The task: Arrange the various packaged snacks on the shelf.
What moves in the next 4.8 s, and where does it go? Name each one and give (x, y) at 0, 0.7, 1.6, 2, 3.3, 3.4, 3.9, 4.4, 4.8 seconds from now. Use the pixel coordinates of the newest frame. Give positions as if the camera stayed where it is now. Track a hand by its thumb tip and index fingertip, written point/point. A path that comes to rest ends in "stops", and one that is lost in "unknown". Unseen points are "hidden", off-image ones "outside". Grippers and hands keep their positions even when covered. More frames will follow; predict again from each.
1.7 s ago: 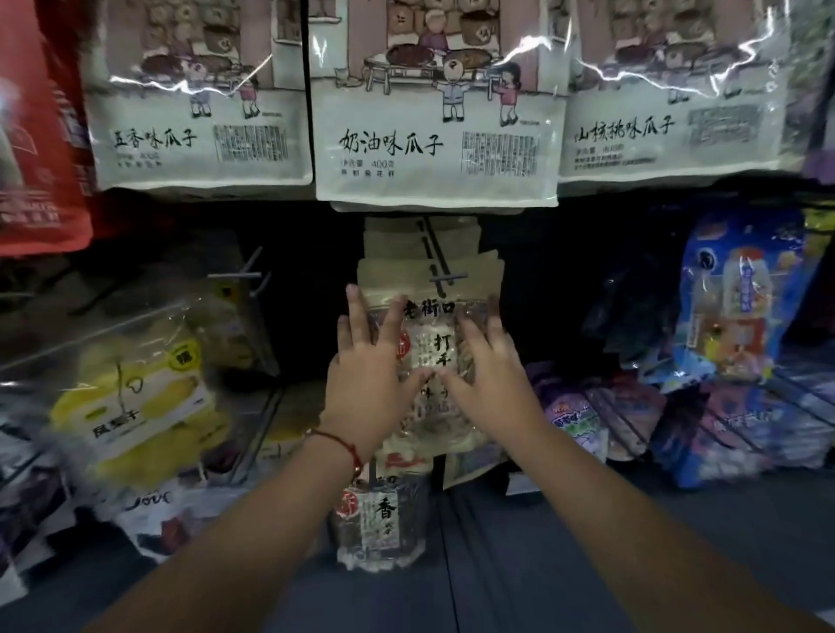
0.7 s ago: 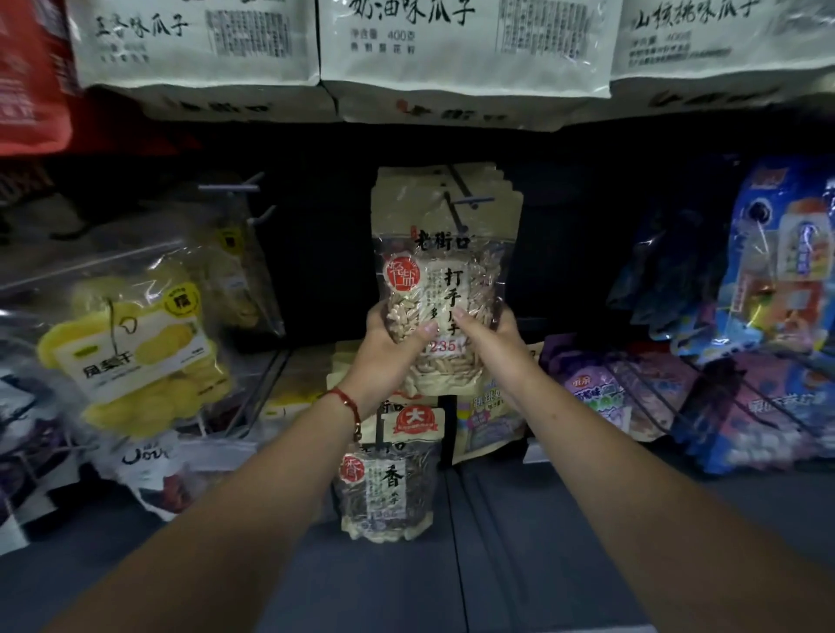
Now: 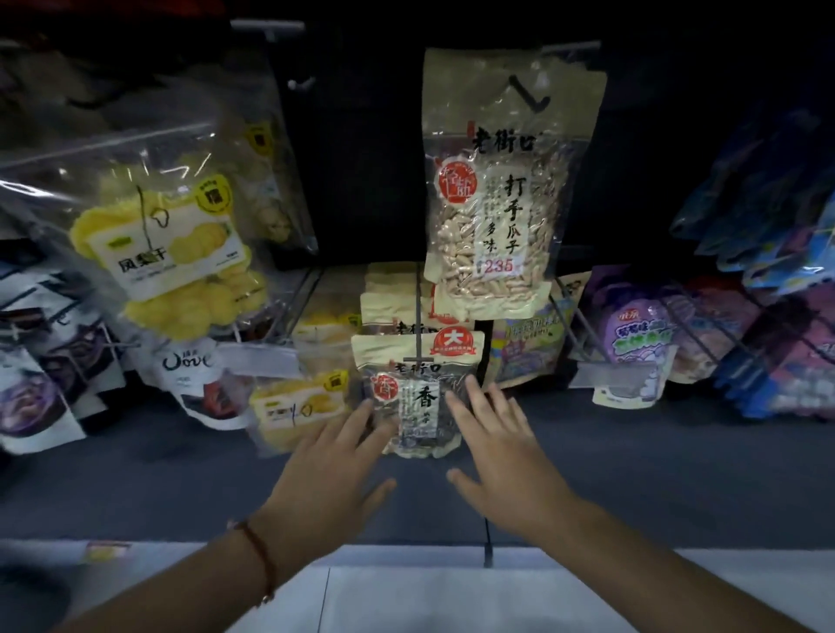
bag of dark sunflower seeds: (417, 395) (421, 381) (420, 385) (393, 394) stops
small clear bag of dried mango: (300, 398) (300, 398) (300, 398) (300, 398) (307, 364) stops
large clear bag of dried pineapple: (163, 241) (163, 241) (163, 241) (163, 241) (163, 241) (163, 241) (163, 241) (168, 209) (158, 216)
left hand: (390, 488)/(388, 425) (414, 400)/(402, 348) (399, 428)/(405, 381) (290, 468)/(291, 410) (294, 443)/(301, 382) (272, 480)/(285, 411) (152, 319)/(128, 230) (173, 268)/(156, 181) (128, 231)/(18, 120)
right hand: (445, 459)/(447, 381) (432, 406)/(442, 348) (429, 403)/(466, 347) (343, 480)/(343, 405) (329, 423)/(327, 363) (325, 445)/(335, 378) (163, 288)/(158, 191) (160, 195)/(245, 136) (182, 179)/(243, 193)

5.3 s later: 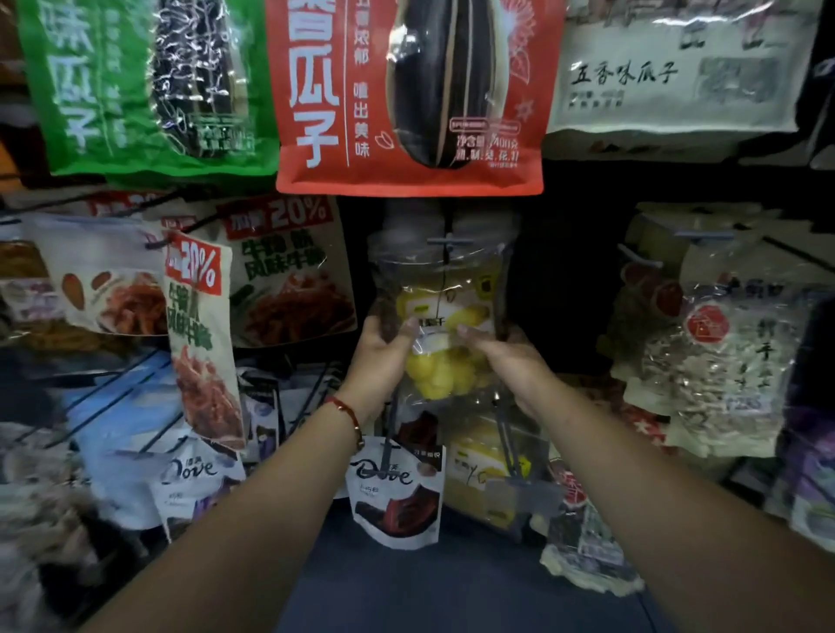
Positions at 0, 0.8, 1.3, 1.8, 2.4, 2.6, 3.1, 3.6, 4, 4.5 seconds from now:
white and red Dove dark chocolate pouch: (395, 489) (395, 489) (395, 489) (395, 489) (394, 481) (402, 451) (399, 434) stops
white and purple Dove hazelnut chocolate pouch: (198, 489) (198, 489) (198, 489) (198, 489) (198, 489) (198, 489) (198, 489) (198, 489) (197, 492) (215, 461)
left hand: (418, 316)/(404, 306) (397, 315)/(375, 308) (425, 341)/(378, 304) (367, 557)/(380, 508) (383, 516)/(383, 454) (394, 479)/(389, 424) (374, 504)/(382, 448) (257, 597)/(274, 519) (198, 553)/(198, 472) (213, 508)/(218, 447)
right hand: (461, 321)/(493, 320) (455, 366)/(476, 347) (461, 333)/(506, 324) (397, 510)/(409, 418) (392, 541)/(400, 469) (411, 487)/(412, 432) (410, 491)/(413, 433) (283, 602)/(308, 516) (189, 534)/(198, 468) (223, 498)/(239, 441)

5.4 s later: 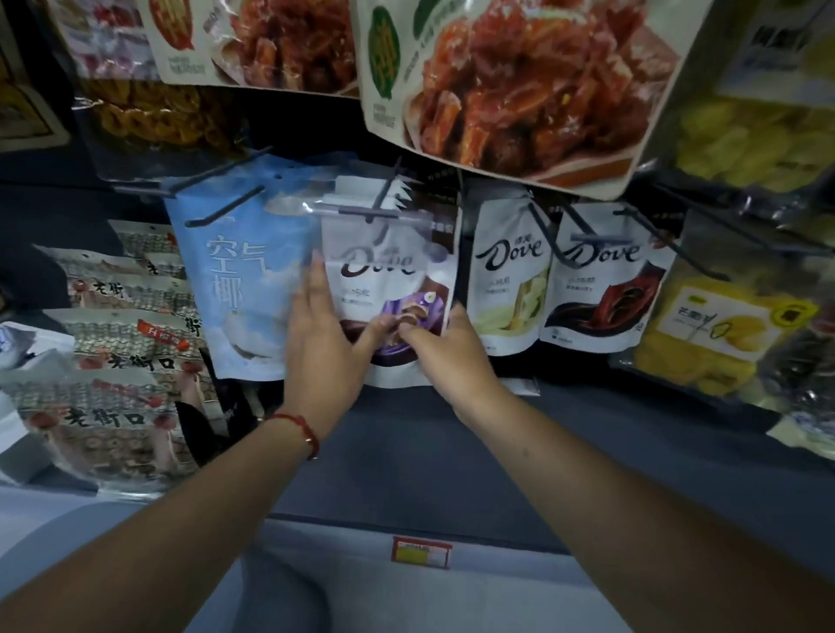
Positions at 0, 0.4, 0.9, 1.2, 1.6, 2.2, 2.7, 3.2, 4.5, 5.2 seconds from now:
white and red Dove dark chocolate pouch: (607, 277) (607, 277) (621, 276) (619, 277) (633, 277) stops
white and purple Dove hazelnut chocolate pouch: (389, 294) (412, 298) stops
white and pale green Dove chocolate pouch: (511, 274) (511, 274) (508, 273) (513, 274) (522, 273) (534, 276) stops
beef tendon snack bag with green lettering: (522, 46) (522, 46) (522, 46) (522, 46) (522, 46) (522, 46) (522, 46) (522, 46) outside outside
left hand: (388, 316)/(316, 259) (481, 412)/(503, 357) (496, 374)/(523, 308) (497, 380)/(528, 318) (532, 326)/(476, 267) (523, 357)/(536, 291) (541, 414)/(555, 338) (619, 235)/(605, 65) (515, 18)/outside outside
right hand: (403, 322)/(420, 304) (534, 342)/(547, 296) (565, 361)/(559, 315) (551, 363)/(554, 307) (527, 309)/(555, 299) (565, 298)/(566, 282) (568, 382)/(585, 315) outside/(730, 50) outside/(566, 7) outside/(552, 60)

